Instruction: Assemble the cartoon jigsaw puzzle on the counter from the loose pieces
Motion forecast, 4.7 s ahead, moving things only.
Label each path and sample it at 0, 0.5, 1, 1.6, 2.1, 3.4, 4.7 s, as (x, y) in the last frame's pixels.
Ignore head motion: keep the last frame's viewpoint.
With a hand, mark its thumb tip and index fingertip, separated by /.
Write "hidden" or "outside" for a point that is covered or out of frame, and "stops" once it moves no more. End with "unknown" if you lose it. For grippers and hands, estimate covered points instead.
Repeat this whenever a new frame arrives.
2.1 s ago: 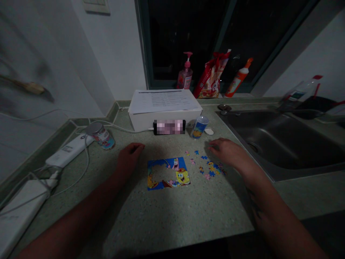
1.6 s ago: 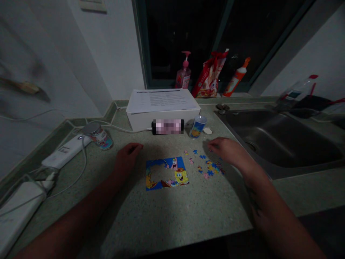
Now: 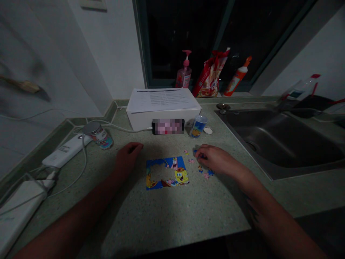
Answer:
right hand: (200, 158)/(195, 160) (199, 159)/(195, 160) (195, 161)/(192, 161) (196, 161)/(192, 162) (194, 162)/(192, 162) stops

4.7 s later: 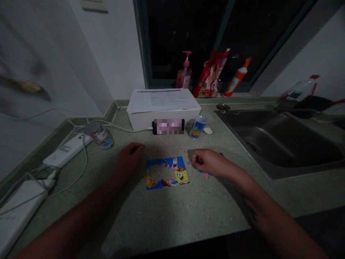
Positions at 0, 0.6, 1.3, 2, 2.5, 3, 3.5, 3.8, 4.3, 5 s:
pink jigsaw piece: (192, 163) (175, 172) (173, 176) (177, 168) (176, 169) (175, 169) (174, 170) (173, 167) (174, 167) (187, 150)
left hand: (143, 147)/(143, 148) (166, 171)/(168, 172) (169, 177)/(171, 180) (167, 169)/(170, 172) (168, 171)/(170, 173) (168, 171)/(170, 173) (170, 170)/(172, 172) (167, 169)/(170, 167) (167, 169)/(170, 167) (156, 163)/(160, 161)
right hand: (195, 164)/(194, 165) (176, 175)/(179, 172) (175, 179)/(178, 175) (181, 166)/(178, 167) (180, 169)/(176, 172) (180, 170)/(176, 172) (175, 171)/(176, 173) (176, 170)/(172, 168) (176, 169)/(172, 166) (192, 151)/(188, 150)

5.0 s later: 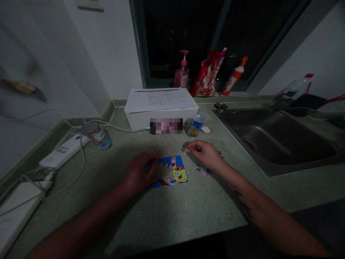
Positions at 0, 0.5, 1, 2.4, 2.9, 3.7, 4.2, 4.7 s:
pink jigsaw piece: (185, 150) (170, 167) (170, 168) (170, 172) (170, 172) (170, 172) (169, 169) (169, 170)
left hand: (155, 162)/(159, 160) (164, 169)/(166, 171) (163, 169)/(165, 171) (168, 178)/(169, 171) (168, 178)/(171, 168) (168, 178)/(171, 170) (167, 176)/(168, 166) (167, 176)/(168, 167)
right hand: (190, 150)/(186, 149) (171, 166)/(171, 165) (171, 168)/(171, 167) (170, 171)/(171, 167) (170, 172)/(170, 166) (170, 173)/(170, 165) (174, 168)/(172, 168) (172, 174)/(171, 169)

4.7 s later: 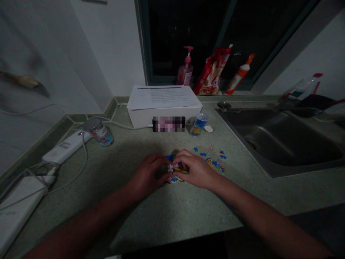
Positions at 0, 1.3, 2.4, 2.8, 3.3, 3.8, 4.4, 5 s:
pink jigsaw piece: (170, 168) (169, 167) (169, 168) (169, 168) (169, 168) (169, 164) (168, 164) (178, 158)
left hand: (169, 175)/(170, 165) (162, 165)/(166, 161) (162, 165)/(165, 161) (162, 165)/(166, 161) (162, 165)/(166, 162) (166, 166)/(166, 164) (166, 168)/(167, 164) (162, 161)/(162, 156)
right hand: (174, 172)/(173, 167) (172, 170)/(171, 166) (172, 170)/(170, 168) (172, 170)/(171, 168) (173, 171)/(171, 168) (173, 168)/(171, 164) (171, 169)/(166, 163) (181, 159)/(178, 157)

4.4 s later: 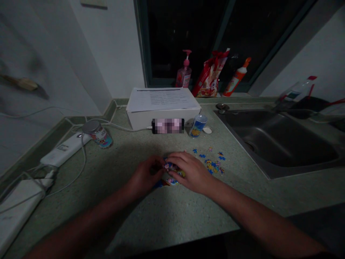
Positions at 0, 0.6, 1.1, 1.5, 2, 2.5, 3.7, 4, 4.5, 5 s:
pink jigsaw piece: (167, 166) (177, 160) (198, 144) (200, 146) (200, 146) hidden hidden hidden hidden hidden
left hand: (166, 170)/(166, 166) (161, 163)/(161, 158) (151, 154)/(151, 150) stops
right hand: (170, 171)/(165, 165) (181, 161)/(178, 159) (199, 144)/(199, 144) (202, 146)/(200, 146) (201, 146)/(200, 146) (192, 151)/(187, 148) (188, 154)/(184, 150) (189, 154)/(184, 151) (189, 154)/(183, 152) (190, 154)/(182, 153)

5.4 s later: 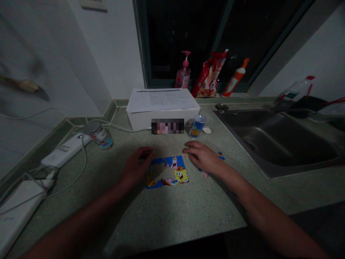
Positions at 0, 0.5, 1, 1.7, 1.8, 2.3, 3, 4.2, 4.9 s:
left hand: (152, 155)/(152, 152) (148, 152)/(149, 149) (148, 152)/(148, 149) (148, 152)/(148, 150) (149, 152)/(149, 150) (148, 152)/(149, 150) (149, 153)/(149, 150) (144, 146)/(144, 145) (145, 148)/(144, 148)
right hand: (190, 154)/(182, 154) (196, 149)/(190, 149) (193, 152)/(188, 152) (189, 156)/(187, 156) (189, 156)/(188, 156) (191, 155)/(186, 153) (191, 155)/(190, 156) (207, 144)/(202, 144) (208, 143)/(203, 143)

